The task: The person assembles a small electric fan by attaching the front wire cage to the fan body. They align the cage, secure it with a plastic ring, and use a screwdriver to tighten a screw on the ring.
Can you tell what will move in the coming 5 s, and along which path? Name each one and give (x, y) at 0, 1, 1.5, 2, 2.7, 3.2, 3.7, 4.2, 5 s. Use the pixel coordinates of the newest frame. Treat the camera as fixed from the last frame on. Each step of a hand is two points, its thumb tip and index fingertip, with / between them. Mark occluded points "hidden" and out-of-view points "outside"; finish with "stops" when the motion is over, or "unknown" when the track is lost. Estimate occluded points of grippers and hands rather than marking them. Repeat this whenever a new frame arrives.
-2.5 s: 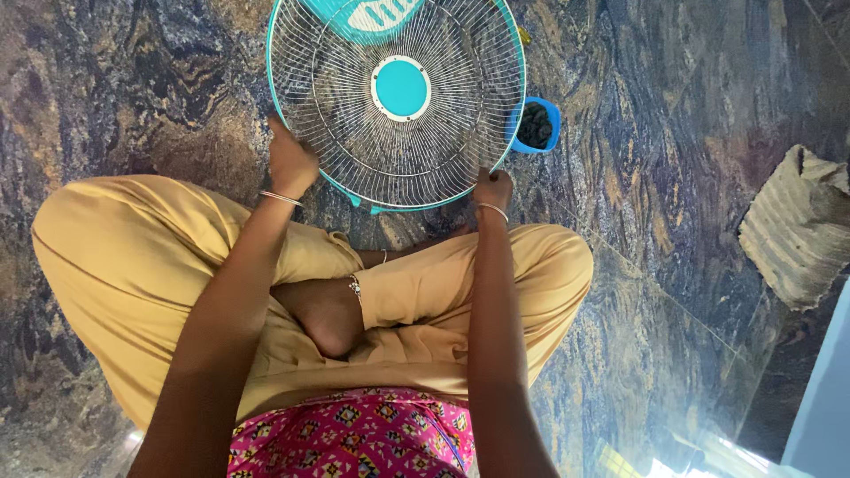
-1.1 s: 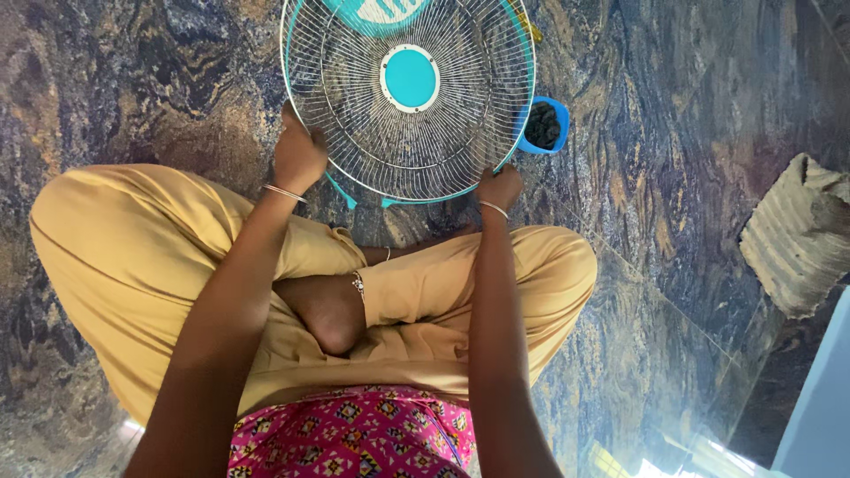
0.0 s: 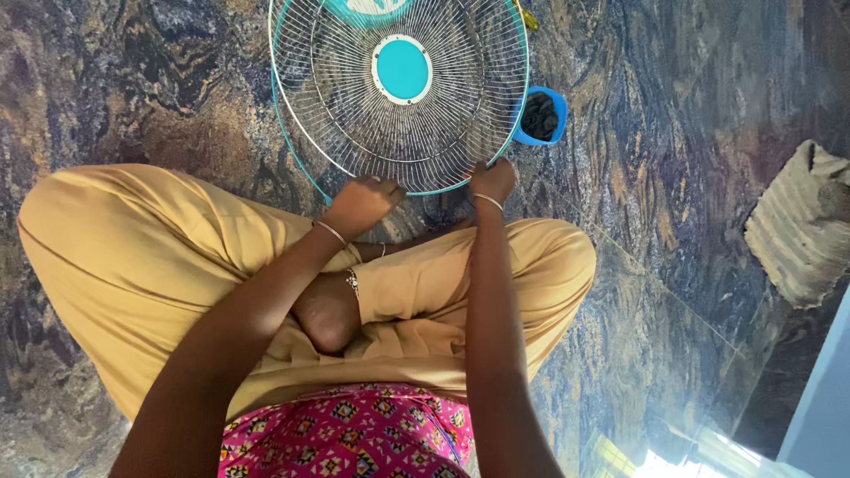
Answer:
white wire fan cage with teal hub: (401, 70) (419, 44) (409, 47) (414, 48) (413, 43) (410, 51) stops
teal plastic ring: (398, 80) (413, 56) (405, 58) (407, 59) (406, 55) (403, 62) stops
left hand: (389, 201)/(399, 192) (383, 182)/(397, 177) (383, 185)/(395, 173) (387, 183)/(385, 176) (374, 178)/(387, 168) (363, 185)/(379, 179) (359, 187)/(373, 181) stops
right hand: (480, 160)/(484, 167) (483, 157)/(484, 156) (485, 154)/(480, 153) (484, 154)/(481, 153) (485, 152)/(481, 152) (499, 141)/(501, 138) (500, 134)/(500, 138) (500, 138)/(503, 143) (504, 137)/(507, 150)

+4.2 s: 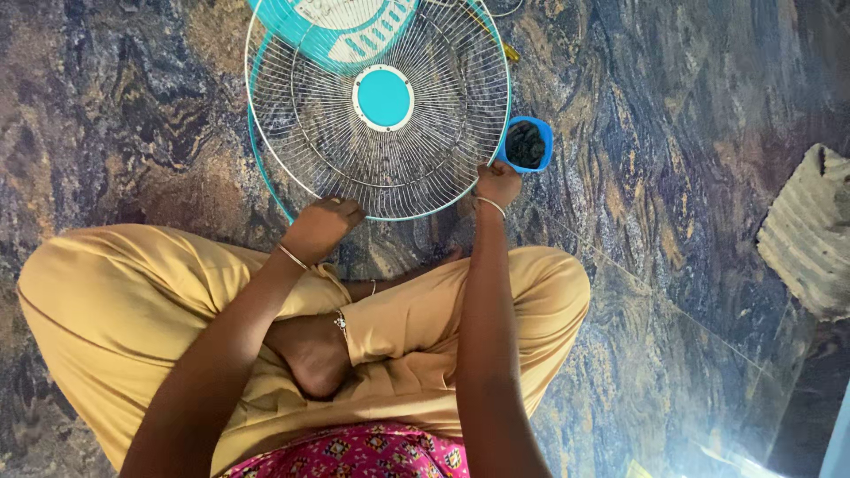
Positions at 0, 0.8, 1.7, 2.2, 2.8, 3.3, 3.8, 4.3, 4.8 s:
white wire fan cage with teal hub: (382, 97) (383, 97) (381, 95) (386, 123) (382, 127) (385, 127) stops
teal plastic ring: (380, 106) (378, 105) (375, 102) (375, 118) (368, 121) (371, 120) (371, 125) (372, 120) (372, 116)
left hand: (346, 224)/(361, 215) (343, 225)/(357, 217) (345, 224)/(359, 216) (339, 250)/(358, 240) (347, 255)/(352, 248) (355, 252)/(357, 246) stops
right hand: (483, 164)/(487, 169) (486, 163)/(491, 175) (485, 160)/(487, 170) (508, 138)/(511, 138) (507, 117)/(510, 112) (504, 113)/(508, 116) (508, 117)/(511, 127) (510, 114)/(514, 119) (512, 111)/(514, 112)

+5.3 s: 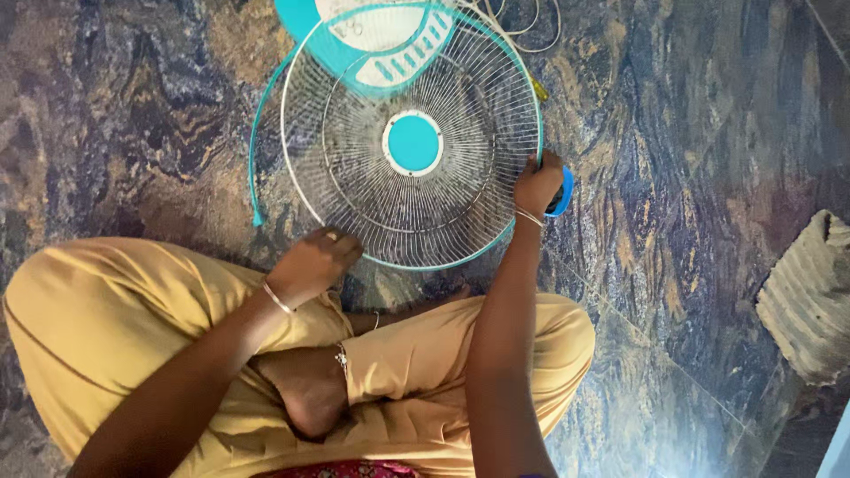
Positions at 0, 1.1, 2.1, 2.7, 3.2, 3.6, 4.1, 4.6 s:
teal plastic ring: (396, 137) (397, 126) (399, 123) (400, 122) (397, 124) (397, 125) (402, 122) (407, 118)
right hand: (533, 156)/(537, 153) (538, 149)/(543, 142) (540, 142)/(542, 142) (538, 152)/(544, 144) (535, 156)/(540, 144) (536, 142)/(537, 144) stops

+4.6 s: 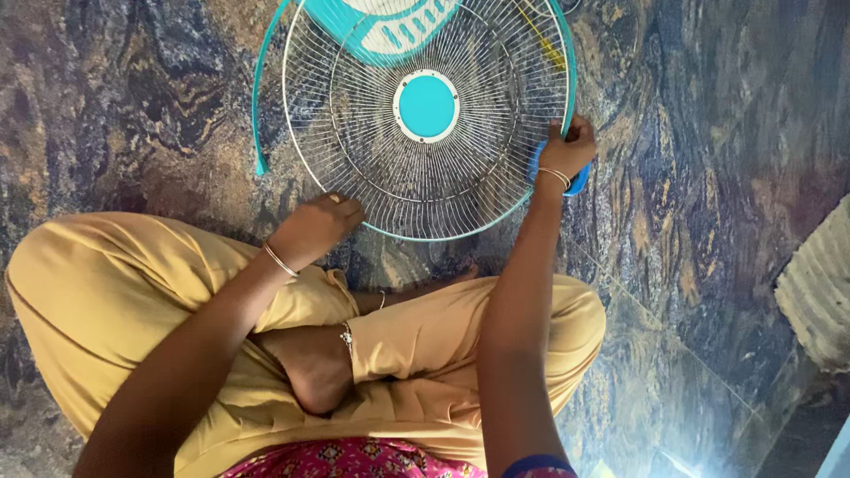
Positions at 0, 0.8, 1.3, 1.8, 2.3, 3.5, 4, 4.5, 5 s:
teal plastic ring: (414, 94) (411, 97) (405, 94) (397, 99) (393, 105) (391, 102) (390, 107) stops
left hand: (347, 226)/(359, 215) (345, 226)/(358, 216) (354, 249)/(365, 235) (358, 247)/(368, 234) (363, 247)/(367, 236) (355, 232)/(364, 223) (356, 228)/(363, 218) (356, 225)/(361, 218) (247, 144)/(248, 142)
right hand: (553, 124)/(561, 120) (556, 120)/(562, 120) (572, 113)/(554, 128) (564, 117)/(558, 136) (544, 122)/(549, 123) (525, 139)/(545, 112) (387, 233)/(391, 232) (390, 232)/(386, 227) (391, 232)/(385, 226)

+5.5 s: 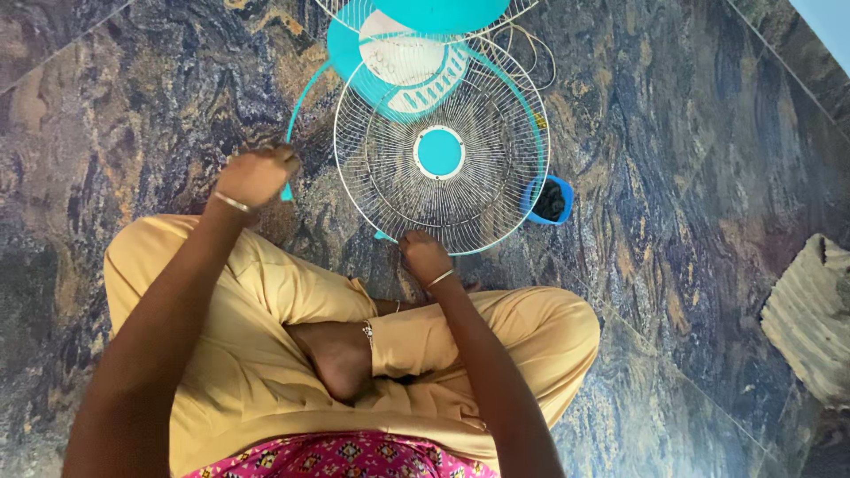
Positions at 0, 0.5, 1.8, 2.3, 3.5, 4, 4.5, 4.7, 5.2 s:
teal plastic ring: (416, 143) (436, 151) stops
left hand: (280, 170)/(288, 165) (340, 204)/(352, 194) (344, 210)/(351, 205) (352, 213)/(354, 204) (373, 231)/(367, 221) stops
right hand: (411, 253)/(406, 249) (415, 256)/(407, 250) (411, 247)/(405, 244) (414, 246)/(406, 241) (405, 244)/(404, 241) (404, 242)/(404, 237) (395, 244)/(395, 233) stops

